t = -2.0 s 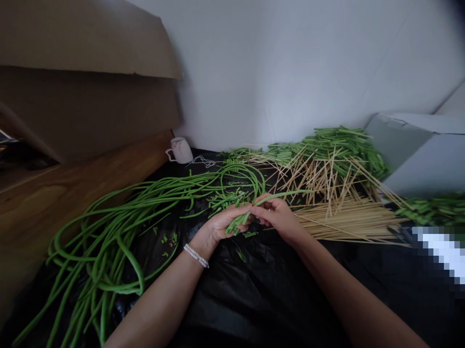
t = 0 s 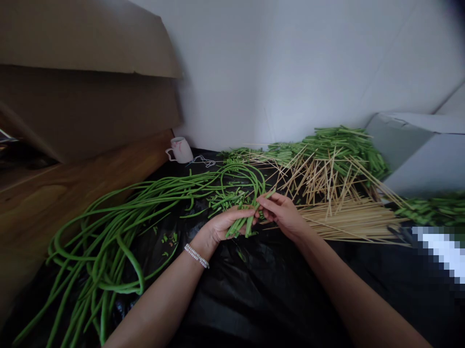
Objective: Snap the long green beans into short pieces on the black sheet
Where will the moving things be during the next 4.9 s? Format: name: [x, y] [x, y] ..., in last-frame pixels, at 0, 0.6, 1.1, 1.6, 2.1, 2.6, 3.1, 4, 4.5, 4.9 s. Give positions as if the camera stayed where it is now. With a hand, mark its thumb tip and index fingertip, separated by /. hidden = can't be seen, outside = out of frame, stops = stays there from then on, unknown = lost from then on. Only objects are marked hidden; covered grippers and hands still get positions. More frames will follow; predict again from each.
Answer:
bunch of short green bean pieces: [237, 226] [240, 214] [235, 214] [238, 223] [241, 229] [242, 220] [232, 208] [231, 208] [235, 221] [237, 228]
long green bean: [258, 208] [260, 198] [257, 204] [251, 212] [255, 221] [253, 209] hidden hidden hidden hidden
long green bean: hidden hidden hidden hidden hidden [251, 174] [251, 174] [255, 179] [272, 189] [265, 189]
left hand: [258, 212]/[258, 216] [249, 199]/[247, 201] [245, 198]/[244, 202] [254, 207]/[256, 212] [258, 216]/[260, 219] [253, 204]/[251, 207] [236, 192]/[236, 195] [236, 195]/[239, 196] [250, 205]/[253, 206] [258, 214]/[256, 221]
right hand: [259, 200]/[259, 201] [255, 202]/[253, 197] [254, 206]/[250, 203] [260, 201]/[257, 201] [259, 205]/[259, 211] [254, 203]/[255, 209] [257, 204]/[254, 208] [259, 206]/[256, 200] [266, 199]/[266, 198] [259, 203]/[259, 206]

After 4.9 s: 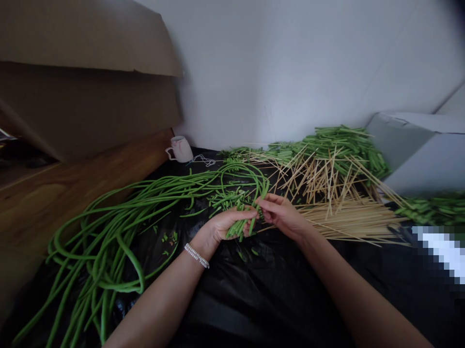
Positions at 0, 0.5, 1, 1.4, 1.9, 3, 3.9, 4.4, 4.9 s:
bunch of short green bean pieces: [238, 227] [237, 216] [232, 209] [241, 224] [241, 225] [241, 226] [239, 212] [241, 223] [241, 222]
long green bean: [265, 189] [280, 195] [280, 196] [270, 198] [276, 191] [267, 198] [279, 201] [266, 201] [276, 191]
left hand: [259, 214]/[256, 220] [248, 197]/[247, 203] [237, 191]/[237, 195] [256, 207]/[256, 214] [258, 210]/[258, 213] [255, 209]/[257, 216] [244, 196]/[243, 199] [253, 205]/[256, 210] [254, 206]/[255, 210]
right hand: [259, 202]/[260, 205] [260, 200]/[262, 198] [259, 202]/[257, 204] [254, 209]/[257, 209] [268, 192]/[269, 194] [254, 207]/[258, 206] [254, 206]/[255, 204] [257, 204]/[260, 209] [267, 193]/[264, 193]

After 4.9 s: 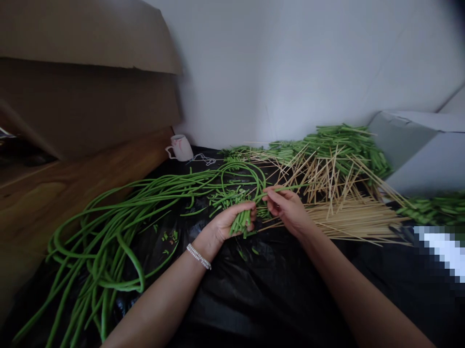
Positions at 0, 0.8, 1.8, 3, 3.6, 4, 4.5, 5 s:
bunch of short green bean pieces: [241, 221] [240, 218] [234, 210] [242, 225] [239, 212] [237, 213] [244, 221] [237, 216]
long green bean: [277, 190] [273, 191] [271, 203] [269, 201] [263, 200] [259, 202] [257, 207] [266, 194]
left hand: [254, 205]/[255, 209] [252, 201]/[253, 206] [239, 193]/[240, 196] [256, 212]/[255, 213] [242, 194]/[241, 196] [243, 195]/[244, 199] [258, 208]/[257, 209] [245, 199]/[243, 203]
right hand: [267, 192]/[264, 192] [264, 194]/[262, 202] [252, 207]/[252, 204] [271, 189]/[269, 191] [256, 202]/[255, 200] [257, 202]/[258, 206] [256, 201]/[256, 204] [268, 195]/[263, 195]

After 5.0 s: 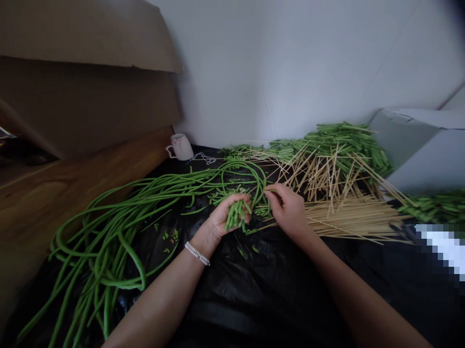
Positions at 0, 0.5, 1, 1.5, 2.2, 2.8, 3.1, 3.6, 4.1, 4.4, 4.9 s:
bunch of short green bean pieces: [237, 215] [230, 212] [231, 211] [234, 219] [250, 231] stops
long green bean: [259, 171] [259, 171] [259, 171] [260, 174] [269, 180] [280, 180] [282, 179] [284, 185] [286, 190] [281, 190] [278, 186]
small handful of green bean pieces: hidden hidden hidden hidden hidden hidden hidden hidden [231, 194] [237, 203] [237, 221]
left hand: [245, 198]/[243, 202] [239, 197]/[234, 203] [237, 195]/[231, 200] [245, 205]/[241, 211] [251, 199]/[253, 201] [259, 209]/[256, 208] [262, 215]/[259, 211] [254, 203]/[255, 206] [233, 181]/[234, 188] [256, 195]/[251, 204] [258, 204]/[263, 216]
right hand: [268, 194]/[263, 193] [280, 189]/[274, 187] [256, 207]/[255, 205] [258, 204]/[260, 201] [265, 196]/[263, 196] [263, 191]/[267, 196] [271, 185]/[275, 192] [266, 191]/[269, 198] [256, 200]/[258, 201] [255, 203]/[257, 203] [265, 193]/[267, 195]

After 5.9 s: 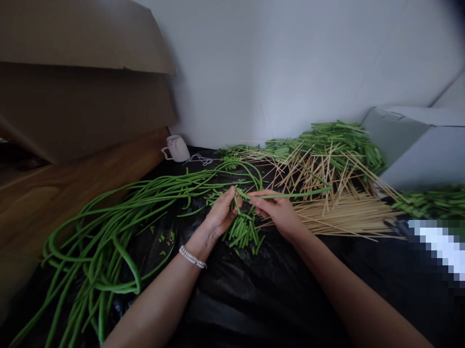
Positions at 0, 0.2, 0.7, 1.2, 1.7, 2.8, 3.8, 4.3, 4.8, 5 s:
long green bean: [287, 195] [288, 183] [276, 182] [280, 188] [278, 197] [267, 189] [271, 200] [270, 194] [269, 190] [276, 192]
small handful of green bean pieces: [235, 204] [227, 200] [234, 218] [234, 211] [234, 207] [237, 220] [230, 201] [236, 202] [238, 203] [234, 198]
left hand: [237, 185]/[238, 199] [229, 182]/[233, 194] [255, 209]/[252, 216] [249, 200]/[245, 205] [239, 191]/[235, 200] [253, 208]/[255, 219] [231, 186]/[234, 190] [250, 205]/[251, 204] [252, 206]/[253, 211] [247, 199]/[247, 203]
right hand: [251, 200]/[248, 197] [262, 189]/[258, 196] [257, 194]/[256, 197] [261, 190]/[257, 192] [251, 198]/[247, 192] [262, 191]/[264, 195] [245, 207]/[247, 205] [252, 199]/[254, 200] [258, 193]/[258, 195] [257, 194]/[255, 191]

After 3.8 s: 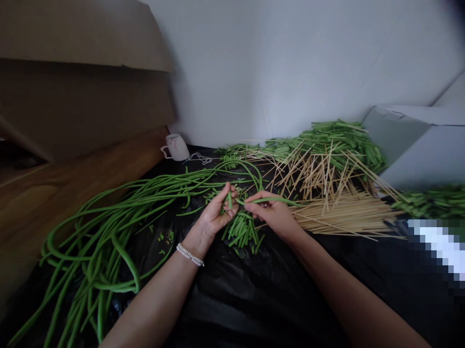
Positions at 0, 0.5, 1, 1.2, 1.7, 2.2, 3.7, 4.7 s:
long green bean: [271, 199] [270, 194] [269, 189] [276, 192] [277, 225] [253, 227] [274, 196] [260, 200]
small handful of green bean pieces: [230, 200] [235, 201] [237, 202] [234, 198] [238, 206] [239, 205] [225, 209] [235, 204]
left hand: [231, 185]/[233, 189] [250, 204]/[251, 203] [252, 206]/[252, 211] [246, 198]/[247, 202] [241, 191]/[241, 197] [240, 190]/[240, 195] [233, 192]/[230, 200] [253, 208]/[255, 209]
right hand: [245, 206]/[246, 205] [252, 199]/[254, 200] [258, 192]/[257, 194] [257, 193]/[255, 190] [251, 202]/[243, 196] [246, 208]/[240, 204] [252, 197]/[253, 204] [262, 188]/[261, 193]

